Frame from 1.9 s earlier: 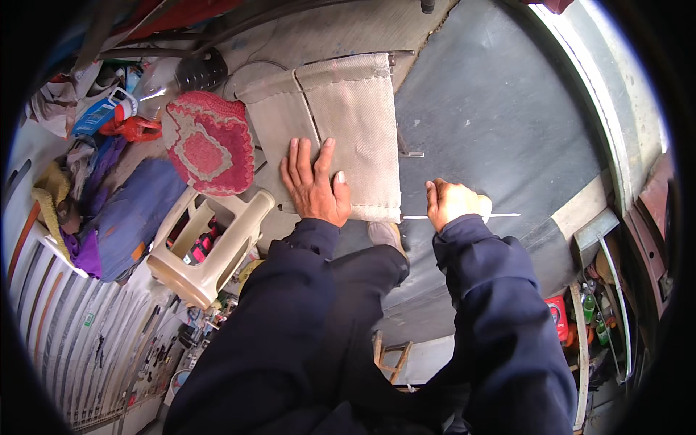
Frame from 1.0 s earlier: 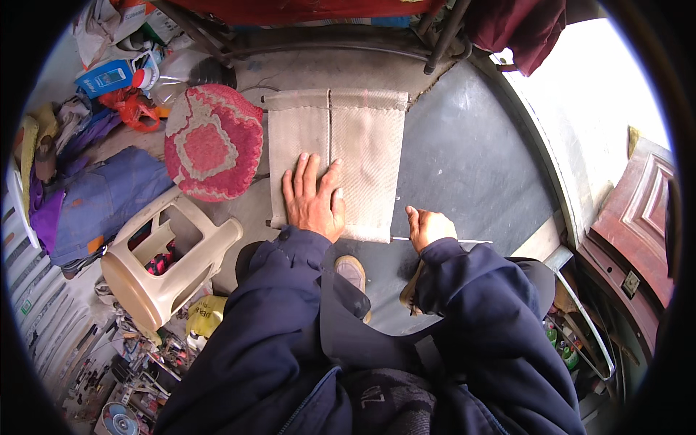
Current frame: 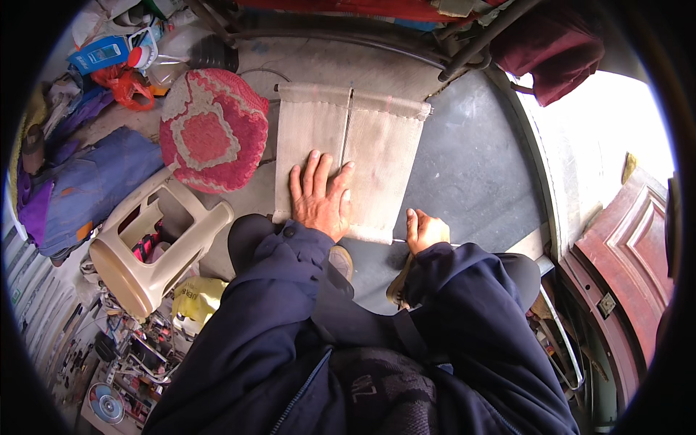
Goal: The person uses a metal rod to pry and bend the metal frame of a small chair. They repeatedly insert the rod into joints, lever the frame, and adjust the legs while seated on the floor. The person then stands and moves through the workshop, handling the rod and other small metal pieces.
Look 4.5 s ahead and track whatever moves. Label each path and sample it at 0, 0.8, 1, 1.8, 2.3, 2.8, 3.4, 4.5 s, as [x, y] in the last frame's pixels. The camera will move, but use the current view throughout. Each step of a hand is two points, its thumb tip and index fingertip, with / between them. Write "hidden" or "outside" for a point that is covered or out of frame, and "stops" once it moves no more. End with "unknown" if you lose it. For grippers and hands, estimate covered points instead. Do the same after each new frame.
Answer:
left hand: [345, 196]/[350, 165] [355, 197]/[355, 163] [350, 203]/[356, 168] [331, 208]/[348, 181] [332, 207]/[349, 179] [330, 201]/[348, 173] [327, 196]/[347, 169] [333, 203]/[349, 171]
right hand: [411, 211]/[414, 223] [412, 210]/[418, 224] [413, 207]/[417, 220] [411, 214]/[414, 227] [414, 213]/[418, 226] [412, 208]/[415, 220] [421, 201]/[420, 212] [417, 207]/[421, 218]

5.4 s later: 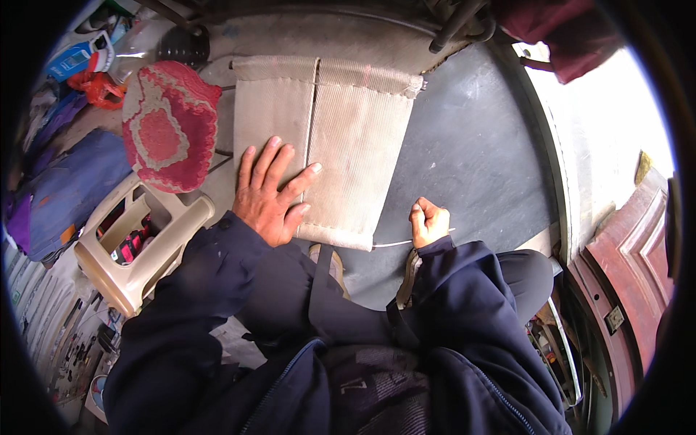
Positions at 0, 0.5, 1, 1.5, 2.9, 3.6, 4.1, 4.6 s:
right hand: [415, 205]/[420, 217] [416, 191]/[415, 208] [423, 188]/[417, 205] [419, 185]/[416, 203] [421, 181]/[419, 200] [418, 183]/[418, 201] [421, 181]/[420, 199] [418, 194]/[420, 204]

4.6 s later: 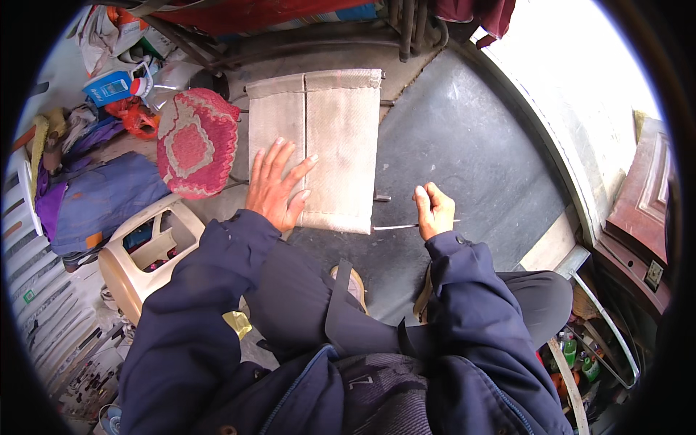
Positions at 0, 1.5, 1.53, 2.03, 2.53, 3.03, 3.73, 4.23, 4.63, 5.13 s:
thin metal pry rod with bent tip: [419, 225] [440, 244] [448, 244] [449, 250] [436, 256] [430, 277] [431, 274] [411, 292] [409, 286] [404, 291]
left hand: [301, 193]/[313, 158] [306, 189]/[316, 156] [306, 189]/[317, 156] [306, 187]/[316, 156] [304, 187]/[316, 156] [308, 194]/[317, 161] [338, 231]/[372, 190] [325, 230]/[359, 197] [332, 237]/[356, 203] [326, 243]/[356, 202]
right hand: [418, 188]/[423, 201] [443, 250]/[436, 247] [450, 249]/[443, 247] [452, 256]/[450, 252] [434, 257]/[432, 254] [424, 270]/[411, 279] [429, 265]/[424, 284] [405, 272]/[409, 296] [404, 277]/[409, 303] [393, 311]/[407, 298]

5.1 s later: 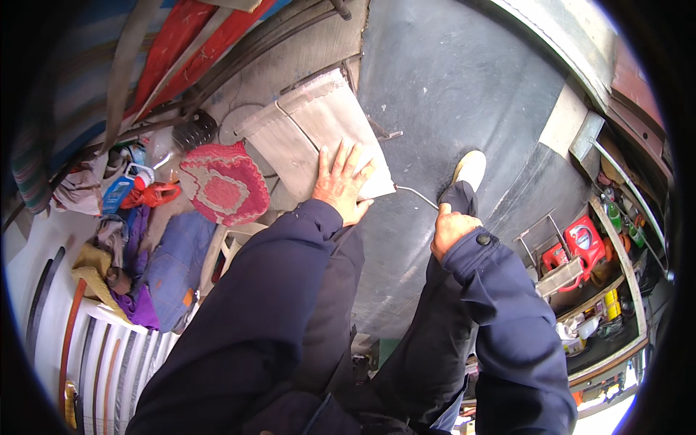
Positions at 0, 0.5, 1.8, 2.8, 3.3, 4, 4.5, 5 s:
small folding stool with beige fabric seat: [318, 139] [312, 133] [356, 123] [395, 146] [410, 157] [397, 154] stops
thin metal pry rod with bent tip: [443, 213] [437, 206] [495, 213] [516, 223] [522, 230] [513, 228] stops
left hand: [368, 200]/[375, 160] [378, 193]/[387, 175] [399, 176]/[418, 160] [437, 198]/[448, 185] [442, 198]/[457, 184] [455, 152]/[440, 136] stops
right hand: [440, 232]/[447, 218] [439, 217]/[440, 204] [482, 216]/[480, 205] [533, 216]/[512, 218] [542, 229]/[513, 223] [538, 228]/[516, 223] [539, 219]/[519, 221] [539, 225]/[516, 227]

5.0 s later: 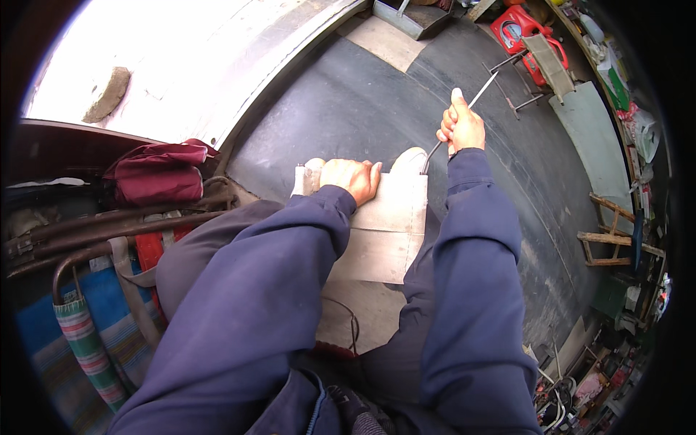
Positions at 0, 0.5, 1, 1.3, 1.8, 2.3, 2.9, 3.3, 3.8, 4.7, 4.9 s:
small folding stool with beige fabric seat: [368, 223] [364, 230] [363, 231] [368, 200] [364, 204] stops
thin metal pry rod with bent tip: [458, 120] [466, 130] [477, 135] [444, 296] [507, 266] [481, 289] [467, 259] [470, 253] [487, 261] [477, 268] [507, 286]
left hand: [379, 166]/[364, 175] [375, 171]/[361, 179] [374, 172]/[360, 182] [385, 147]/[370, 149] [377, 175]/[385, 153] [423, 276]/[431, 271] [421, 256]/[427, 253] [423, 263]/[423, 254] [410, 248]/[406, 244] [389, 235]/[394, 242] [371, 223]/[378, 225]
right hand: [456, 87]/[458, 117] [464, 101]/[462, 135] [468, 116]/[461, 150] [479, 239]/[459, 262] [565, 261]/[540, 283] [541, 270]/[524, 292] [504, 250]/[502, 240] [504, 252]/[496, 241] [518, 258]/[509, 243] [499, 269]/[489, 258] [520, 284]/[511, 273]

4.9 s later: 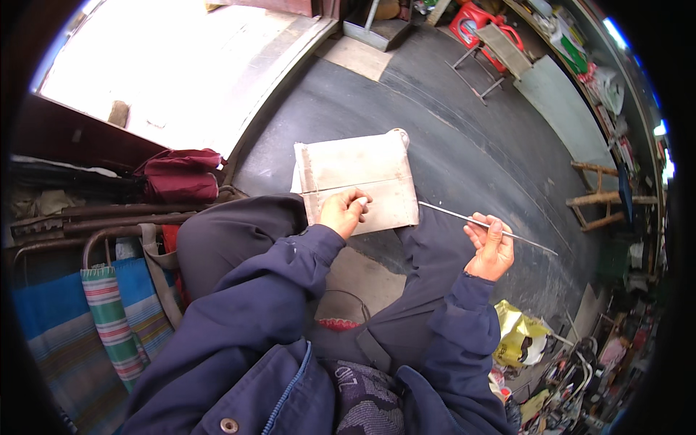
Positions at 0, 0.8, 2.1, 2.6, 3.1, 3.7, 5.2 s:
small folding stool with beige fabric seat: [356, 183] [362, 186] [411, 188] [400, 217] [396, 218] [420, 206] [375, 175]
thin metal pry rod with bent tip: [488, 227] [529, 270] [530, 268] [529, 272] [529, 280] [531, 278] [505, 256]
left hand: [364, 200]/[370, 202] [350, 195]/[352, 191] [360, 194]/[371, 195] [357, 239]/[370, 234] [356, 246]/[364, 241] [442, 189]/[444, 198] [330, 166]/[338, 171]
right hand: [499, 221]/[490, 216] [534, 264]/[526, 251] [539, 264]/[528, 254] [540, 269]/[526, 260] [542, 280]/[527, 271] [543, 280]/[530, 274] [504, 248]/[495, 243]

